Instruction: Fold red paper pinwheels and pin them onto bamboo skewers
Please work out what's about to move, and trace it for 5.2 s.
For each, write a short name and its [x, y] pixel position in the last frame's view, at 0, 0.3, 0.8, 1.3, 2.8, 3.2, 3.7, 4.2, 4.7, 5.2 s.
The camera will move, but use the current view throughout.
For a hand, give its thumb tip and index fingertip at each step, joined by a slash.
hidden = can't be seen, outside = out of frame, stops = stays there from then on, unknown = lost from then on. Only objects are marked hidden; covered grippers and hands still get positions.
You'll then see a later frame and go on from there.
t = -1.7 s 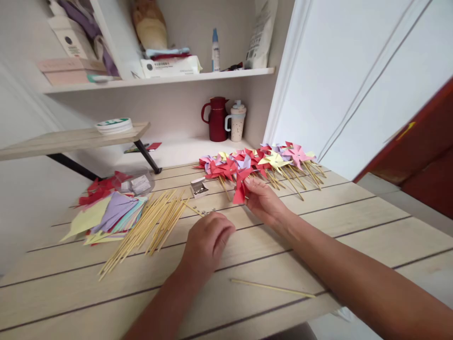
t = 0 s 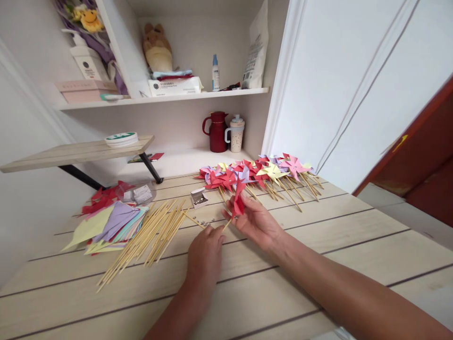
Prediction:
red paper pinwheel: [238, 199] [238, 200] [225, 229] [229, 232] [233, 232] [233, 230] [230, 230] [229, 232] [225, 235] [224, 235]
bamboo skewer: [224, 228] [198, 217] [204, 219] [215, 221] [202, 217] [213, 221] [223, 220] [200, 212] [187, 209] [187, 209]
left hand: [218, 237]/[226, 235] [200, 220]/[208, 224] [206, 226]/[211, 225] [215, 235]/[214, 249] [201, 228]/[203, 243] [207, 235]/[211, 245] [210, 239]/[216, 250] [200, 220]/[211, 231] [191, 215]/[190, 233] [188, 215]/[193, 234]
right hand: [239, 193]/[240, 195] [243, 192]/[244, 197] [227, 223]/[225, 227] [232, 225]/[223, 227] [233, 225]/[228, 229] [235, 222]/[231, 224] [241, 224]/[233, 223] [236, 223]/[231, 225] [235, 224]/[230, 227] [233, 226]/[227, 229]

